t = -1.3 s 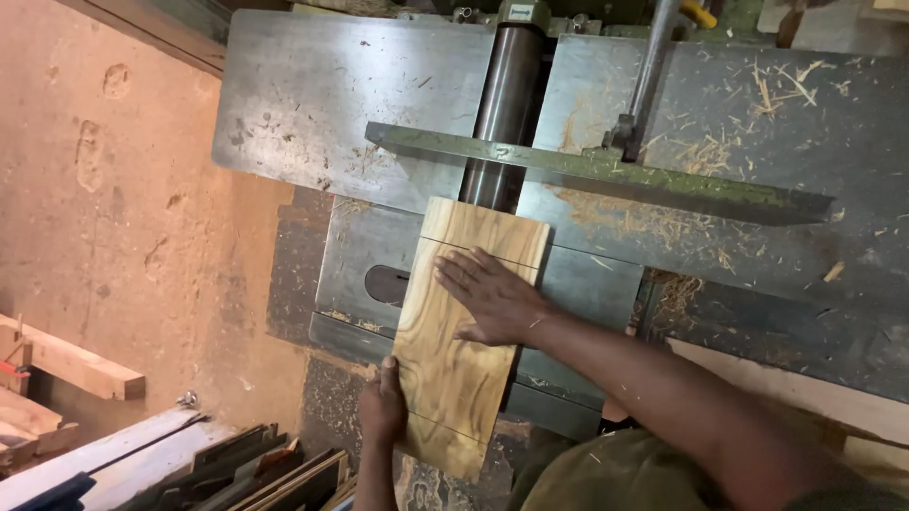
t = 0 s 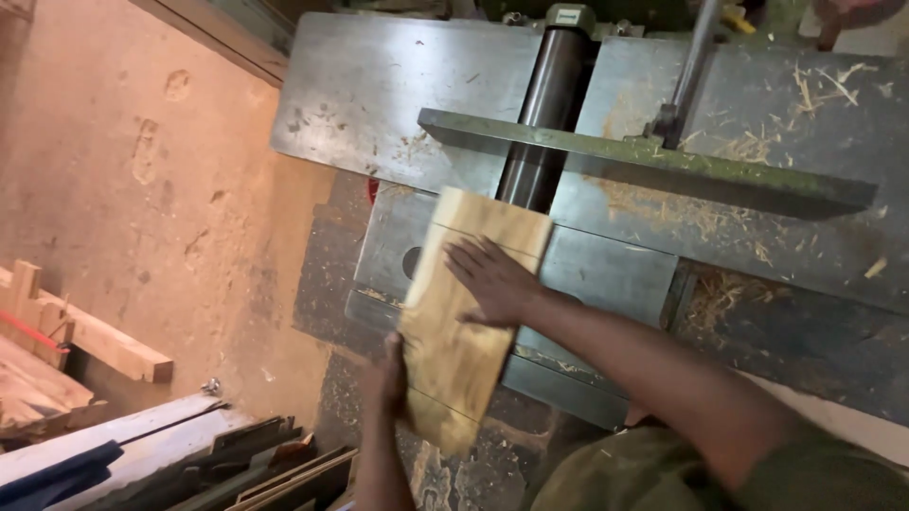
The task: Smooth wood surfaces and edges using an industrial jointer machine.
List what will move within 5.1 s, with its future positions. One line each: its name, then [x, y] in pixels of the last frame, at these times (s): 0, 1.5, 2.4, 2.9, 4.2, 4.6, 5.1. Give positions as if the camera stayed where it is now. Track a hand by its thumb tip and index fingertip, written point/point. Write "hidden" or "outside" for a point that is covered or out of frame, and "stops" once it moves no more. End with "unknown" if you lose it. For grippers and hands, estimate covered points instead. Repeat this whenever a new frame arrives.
wide wooden board with stepped ends: [469, 318] [543, 322] [481, 302] [451, 292] [570, 325] [566, 322] [554, 317]
left hand: [394, 334]/[396, 357] [451, 345]/[459, 383] [403, 326]/[403, 361] [376, 315]/[381, 352] [481, 349]/[478, 391] [476, 347]/[478, 385] [464, 344]/[462, 390]
right hand: [457, 321]/[449, 255] [535, 322]/[531, 256] [478, 298]/[471, 234] [447, 288]/[440, 227] [562, 327]/[554, 260] [557, 321]/[549, 254] [547, 315]/[539, 250]

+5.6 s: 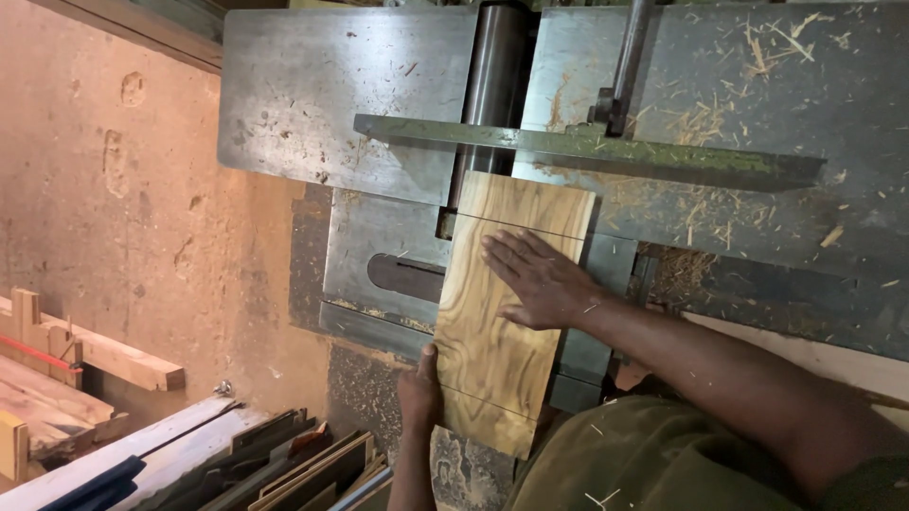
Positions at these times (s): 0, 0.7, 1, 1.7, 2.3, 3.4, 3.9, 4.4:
wide wooden board with stepped ends: [508, 312] [493, 308] [474, 305] [432, 291] [410, 285] [517, 400] [514, 400] [546, 355]
left hand: [430, 346]/[432, 390] [417, 342]/[416, 384] [401, 337]/[412, 372] [370, 324]/[383, 354] [350, 321]/[354, 366] [452, 490]/[401, 485] [451, 480]/[399, 476] [464, 382]/[462, 403]
right hand: [500, 316]/[487, 249] [484, 312]/[471, 245] [465, 306]/[453, 240] [424, 292]/[410, 229] [400, 286]/[387, 224] [611, 340]/[586, 309] [593, 315]/[577, 308] [570, 337]/[560, 284]

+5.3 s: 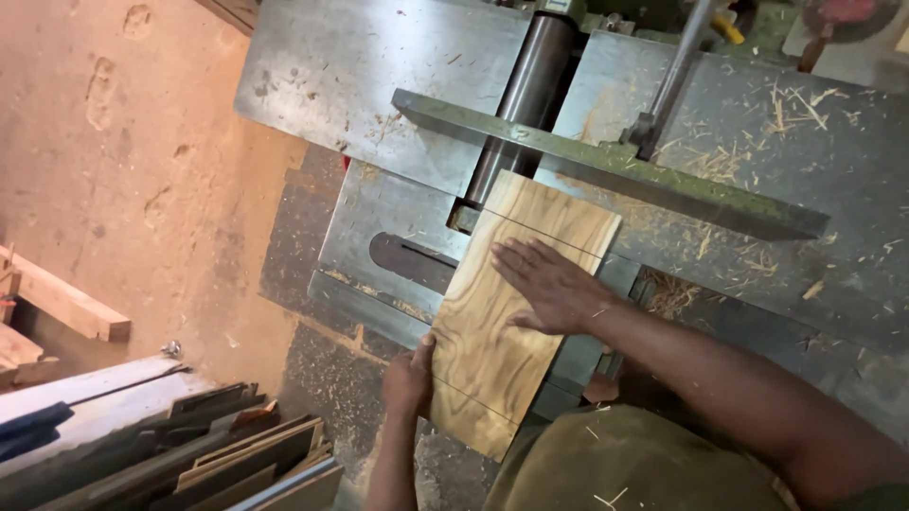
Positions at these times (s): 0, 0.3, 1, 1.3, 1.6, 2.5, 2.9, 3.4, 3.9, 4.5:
wide wooden board with stepped ends: [517, 312] [511, 308] [490, 300] [473, 292] [459, 285] [430, 273] [416, 267] [395, 259] [444, 291] [520, 337]
left hand: [430, 335]/[427, 360] [424, 332]/[422, 367] [405, 327]/[404, 366] [393, 318]/[389, 361] [381, 313]/[377, 358] [356, 301]/[357, 333] [345, 293]/[354, 321] [326, 286]/[328, 324] [365, 307]/[349, 330] [440, 370]/[414, 381]
right hand: [507, 321]/[497, 255] [500, 319]/[490, 251] [480, 308]/[469, 242] [464, 298]/[454, 233] [450, 290]/[441, 227] [420, 277]/[411, 214] [409, 274]/[401, 212] [385, 263]/[375, 202] [428, 295]/[419, 231] [593, 328]/[639, 253]

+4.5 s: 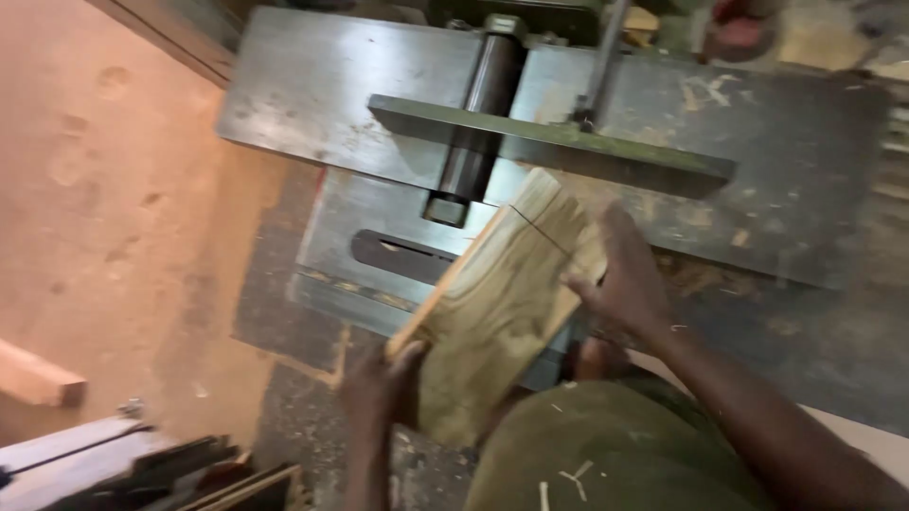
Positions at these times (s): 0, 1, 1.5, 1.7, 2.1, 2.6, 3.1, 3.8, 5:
wide wooden board with stepped ends: [497, 305] [524, 351] [524, 348] [524, 352] [520, 351] [514, 326] [508, 346] outside outside
left hand: [423, 346]/[399, 366] [436, 413]/[385, 384] [436, 413]/[388, 379] [441, 432]/[396, 389] [366, 393]/[325, 377] [377, 356]/[370, 330] [415, 350]/[351, 324] [571, 473]/[547, 421] outside
right hand: [563, 288]/[594, 213] [627, 348]/[627, 292] [638, 332]/[631, 293] [641, 355]/[635, 303] [633, 351]/[626, 304] [644, 296]/[641, 313] [624, 353]/[619, 359] outside outside

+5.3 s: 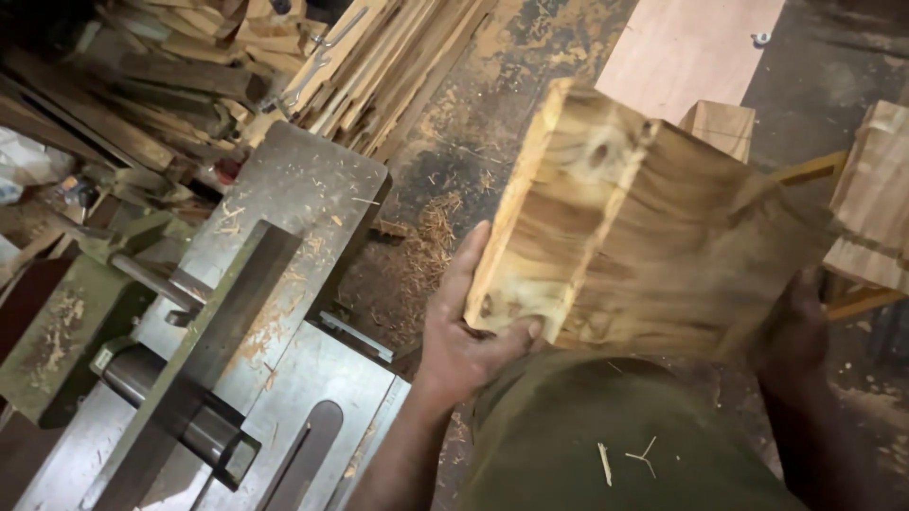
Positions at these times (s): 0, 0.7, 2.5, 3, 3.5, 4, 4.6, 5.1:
wide wooden board with stepped ends: [653, 234] [766, 286] outside outside outside outside outside hidden
narrow wooden board with two scored lines: [720, 131] [720, 131] [720, 131] [720, 131] [749, 162] [878, 180] [859, 190] [626, 251]
left hand: [532, 324]/[479, 225] [638, 223]/[615, 181] unknown
right hand: [803, 267]/[775, 241] [880, 393]/[859, 389] [735, 282]/[727, 285] [698, 270]/[696, 280] [722, 258]/[718, 262] [809, 283]/[793, 301] [885, 293]/[844, 299] [800, 281]/[769, 258]

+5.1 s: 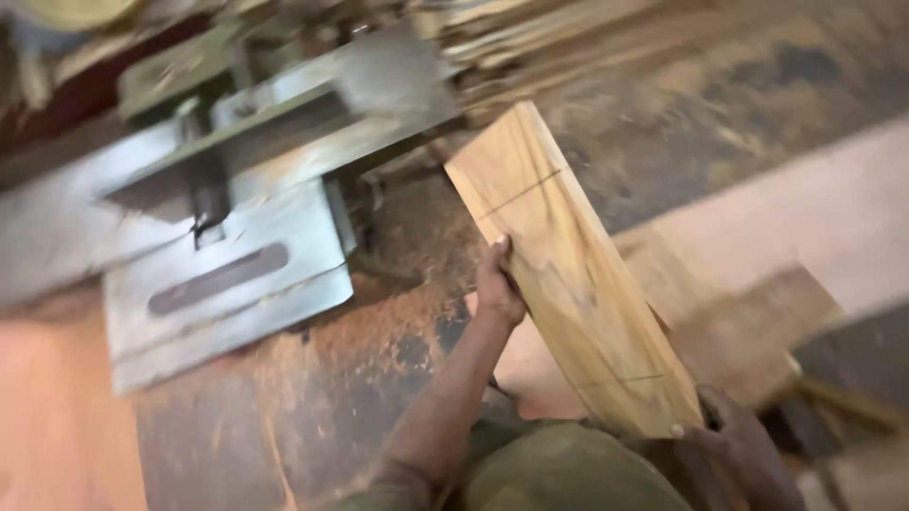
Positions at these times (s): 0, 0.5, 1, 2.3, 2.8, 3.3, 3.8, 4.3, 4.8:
narrow wooden board with two scored lines: [571, 277] [434, 237] [399, 196] [371, 166] [350, 168] [336, 159] [335, 160] [318, 156] [428, 133]
left hand: [508, 244]/[525, 234] [320, 249]/[352, 220] [307, 177]/[317, 143] [312, 140]/[263, 156] [284, 133]/[234, 151] [266, 119]/[221, 148] [253, 117]/[210, 148] [246, 119]/[200, 149] [406, 119]/[371, 79]
right hand: [681, 428]/[685, 395] [553, 274]/[536, 275] [501, 184]/[493, 134] [455, 126]/[462, 149] [443, 142]/[467, 161] [406, 115]/[429, 138] [404, 112]/[449, 122] [385, 107]/[417, 115] unknown

